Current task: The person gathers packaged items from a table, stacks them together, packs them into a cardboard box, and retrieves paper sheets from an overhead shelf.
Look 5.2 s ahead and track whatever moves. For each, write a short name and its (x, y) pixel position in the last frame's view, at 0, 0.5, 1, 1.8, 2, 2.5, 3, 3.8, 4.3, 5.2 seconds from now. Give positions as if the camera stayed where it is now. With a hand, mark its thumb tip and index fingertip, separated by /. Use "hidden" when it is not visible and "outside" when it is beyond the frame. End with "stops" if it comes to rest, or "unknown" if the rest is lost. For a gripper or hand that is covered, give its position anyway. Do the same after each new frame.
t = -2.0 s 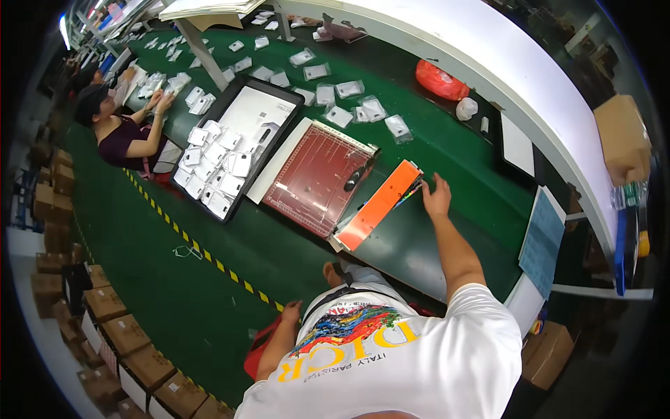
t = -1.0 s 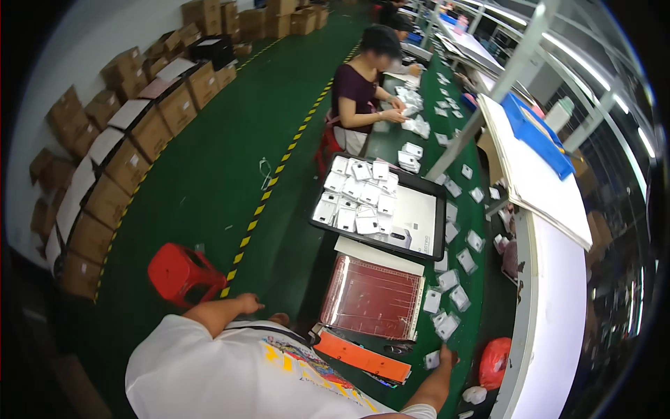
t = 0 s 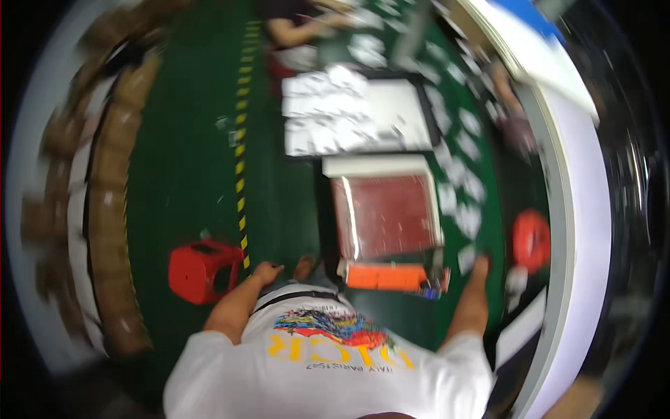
stack of bagged white items: (467, 259) (463, 256) (466, 216) (454, 221) (455, 223) (447, 209) (463, 231) (457, 217) (460, 237) (459, 242)
left hand: (283, 268)/(275, 268) (269, 276)/(263, 274) unknown
right hand: (479, 252)/(482, 250) (461, 249)/(479, 256) (462, 219)/(480, 213) (466, 216)/(472, 236) (464, 211)/(473, 228) (448, 195)/(451, 197) (456, 218)/(460, 216) (474, 237)/(469, 238) (458, 230)/(472, 225) (459, 218)/(472, 204)

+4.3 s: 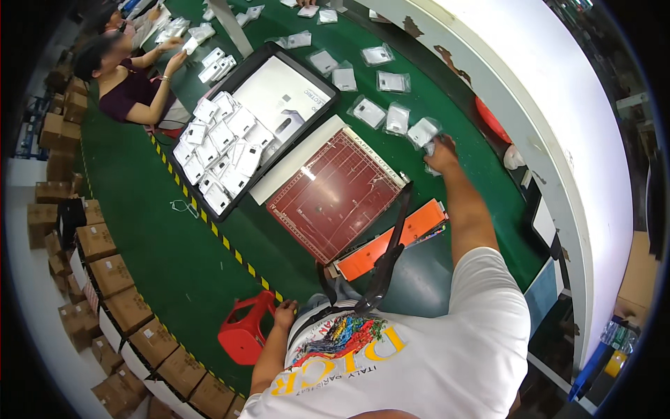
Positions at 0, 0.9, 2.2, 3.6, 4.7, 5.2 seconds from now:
stack of bagged white items: (432, 161) (434, 167) (431, 170) (360, 320) (368, 311) (353, 309)
left hand: (295, 302)/(291, 301) (295, 304)/(290, 304) (273, 295)/(269, 294) (370, 317)/(379, 301) (384, 306)/(390, 301) (364, 302)/(376, 291)
right hand: (426, 156)/(438, 140) (419, 145)/(424, 121) (418, 169)/(436, 158) (353, 328)/(372, 307) (355, 341)/(406, 309) (346, 332)/(383, 291)

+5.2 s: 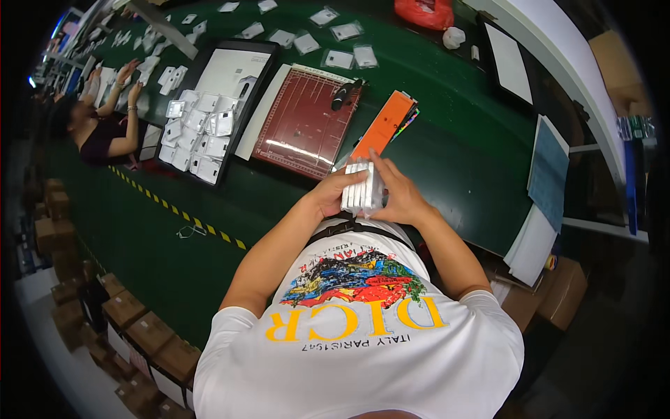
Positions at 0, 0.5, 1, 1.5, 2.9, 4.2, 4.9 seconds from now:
stack of bagged white items: (361, 188) (344, 178) (363, 161) (372, 184) (312, 205) (318, 203) (318, 197)
stack of bagged white items: (365, 57) (365, 57) (365, 57) (365, 57) (382, 67) (362, 70) (378, 76)
left hand: (367, 173)/(376, 167) (341, 163)/(349, 156) (367, 166)/(377, 171) (378, 170)/(384, 167) (310, 198)/(309, 190) (315, 196)/(313, 188) (314, 190)/(312, 183)
right hand: (366, 216)/(376, 146) (356, 205)/(360, 144) (456, 293)/(460, 268) (508, 397)/(503, 352) (374, 72)/(386, 57) (373, 76)/(358, 64) (372, 65)/(392, 63)

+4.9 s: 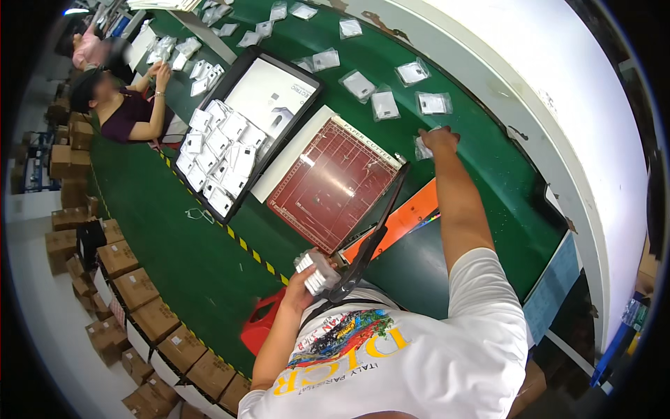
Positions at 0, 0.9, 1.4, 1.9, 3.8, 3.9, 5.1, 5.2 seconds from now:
stack of bagged white items: (317, 271) (313, 270) (317, 265) (316, 269) (464, 368) (466, 372) (432, 391) (428, 381)
stack of bagged white items: (424, 147) (443, 89) (416, 80) (394, 116) hidden hidden hidden hidden
left hand: (315, 267)/(318, 252) (316, 270)/(313, 254) (322, 265)/(317, 249) (322, 265)/(319, 247) (449, 348)/(461, 322) (452, 351)/(463, 326) (465, 363)/(465, 353) (458, 352)/(457, 341)
right hand: (423, 130)/(445, 131) (433, 88)/(442, 69) (422, 93)/(412, 67) (388, 114)/(415, 88) (463, 356)/(462, 335) (463, 358)/(464, 337) (431, 385)/(426, 383) (426, 373)/(417, 382)

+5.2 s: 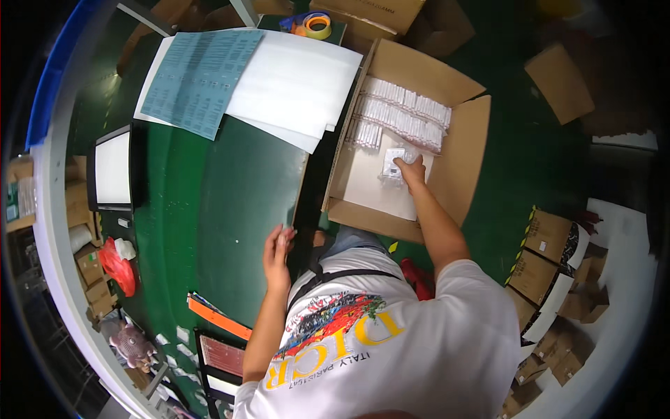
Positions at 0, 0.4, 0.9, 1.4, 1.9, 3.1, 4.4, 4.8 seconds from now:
stack of bagged white items: (397, 166) (397, 144) (390, 149) (391, 147) (391, 147) (391, 147) hidden hidden
stack of bagged white items: hidden hidden hidden hidden hidden (182, 332) (181, 317) (160, 315)
left hand: (281, 238)/(282, 225) (278, 247)/(280, 240) (278, 244)/(280, 239) (278, 247)/(280, 243) (275, 251)/(279, 245) (310, 298)/(313, 295) (351, 329)/(355, 324) (347, 326)/(352, 322)
right hand: (395, 161)/(419, 154) (383, 141)/(415, 149) (381, 169)/(405, 154) (377, 168)/(406, 155) (380, 165)/(413, 160) (400, 133)/(406, 136) (188, 309)/(170, 306) (163, 316)/(153, 301)

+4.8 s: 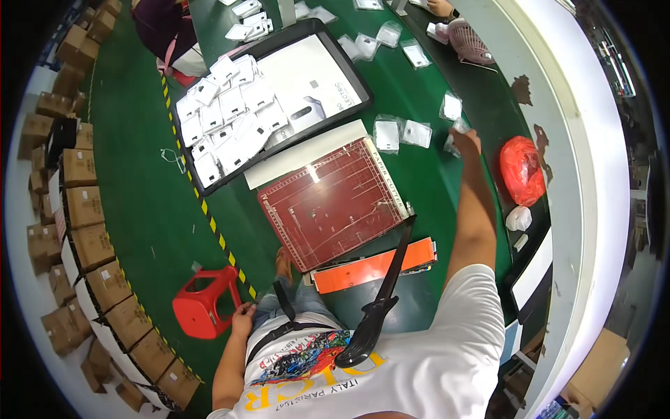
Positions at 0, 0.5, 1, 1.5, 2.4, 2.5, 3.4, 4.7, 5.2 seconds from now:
stack of bagged white items: (456, 137) (453, 107) (465, 148) (461, 146) (423, 157) (427, 157) (432, 171) (233, 169) (166, 149)
left hand: (256, 307)/(253, 304) (260, 312)/(252, 308) (261, 308)/(252, 303) (258, 297)/(250, 291) (254, 296)/(247, 290) (253, 296)/(246, 290) (252, 293)/(246, 287) (247, 137)/(272, 123) (161, 125)/(199, 117)
right hand: (450, 130)/(467, 135) (444, 109)/(464, 111) (466, 133)/(461, 141) (450, 139)/(471, 139) (423, 138)/(441, 141) (423, 139)/(441, 134) (435, 155)/(428, 154) (233, 170)/(251, 100) (165, 155)/(195, 113)

